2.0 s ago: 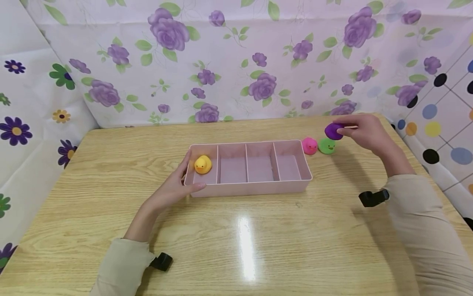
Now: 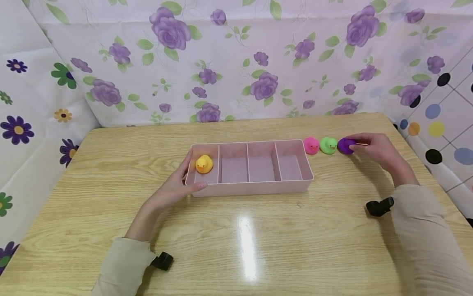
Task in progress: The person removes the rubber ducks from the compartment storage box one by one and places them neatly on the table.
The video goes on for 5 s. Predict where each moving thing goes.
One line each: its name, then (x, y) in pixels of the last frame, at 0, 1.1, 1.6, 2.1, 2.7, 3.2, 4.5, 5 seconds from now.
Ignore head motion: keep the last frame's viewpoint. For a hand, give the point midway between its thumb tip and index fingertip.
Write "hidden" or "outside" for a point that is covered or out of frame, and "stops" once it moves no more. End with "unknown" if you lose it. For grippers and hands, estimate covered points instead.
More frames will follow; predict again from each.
right hand: (342, 142) (338, 132) (311, 138) (288, 144) (265, 145) (244, 147) (200, 149) (196, 150)

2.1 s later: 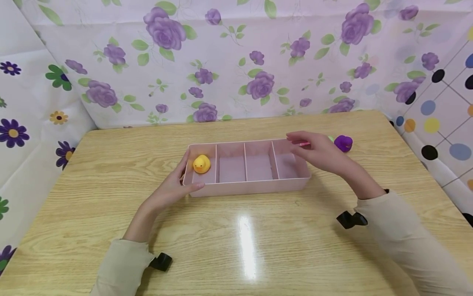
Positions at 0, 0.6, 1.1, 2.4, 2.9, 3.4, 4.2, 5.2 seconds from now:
right hand: (285, 143) (261, 144) (241, 147) (197, 149) (193, 151) (194, 161) (196, 165) (191, 168)

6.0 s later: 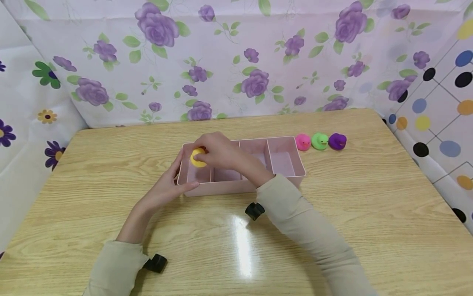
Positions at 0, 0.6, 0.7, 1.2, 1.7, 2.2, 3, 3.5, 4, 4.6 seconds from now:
yellow rubber duck: (198, 158) (214, 149) (216, 148) (231, 144) (247, 138) (264, 131) (297, 122) (313, 119) (332, 122) (351, 123)
right hand: (192, 157) (210, 146) (212, 145) (226, 140) (242, 134) (259, 128) (293, 119) (309, 117) (326, 118) (344, 119)

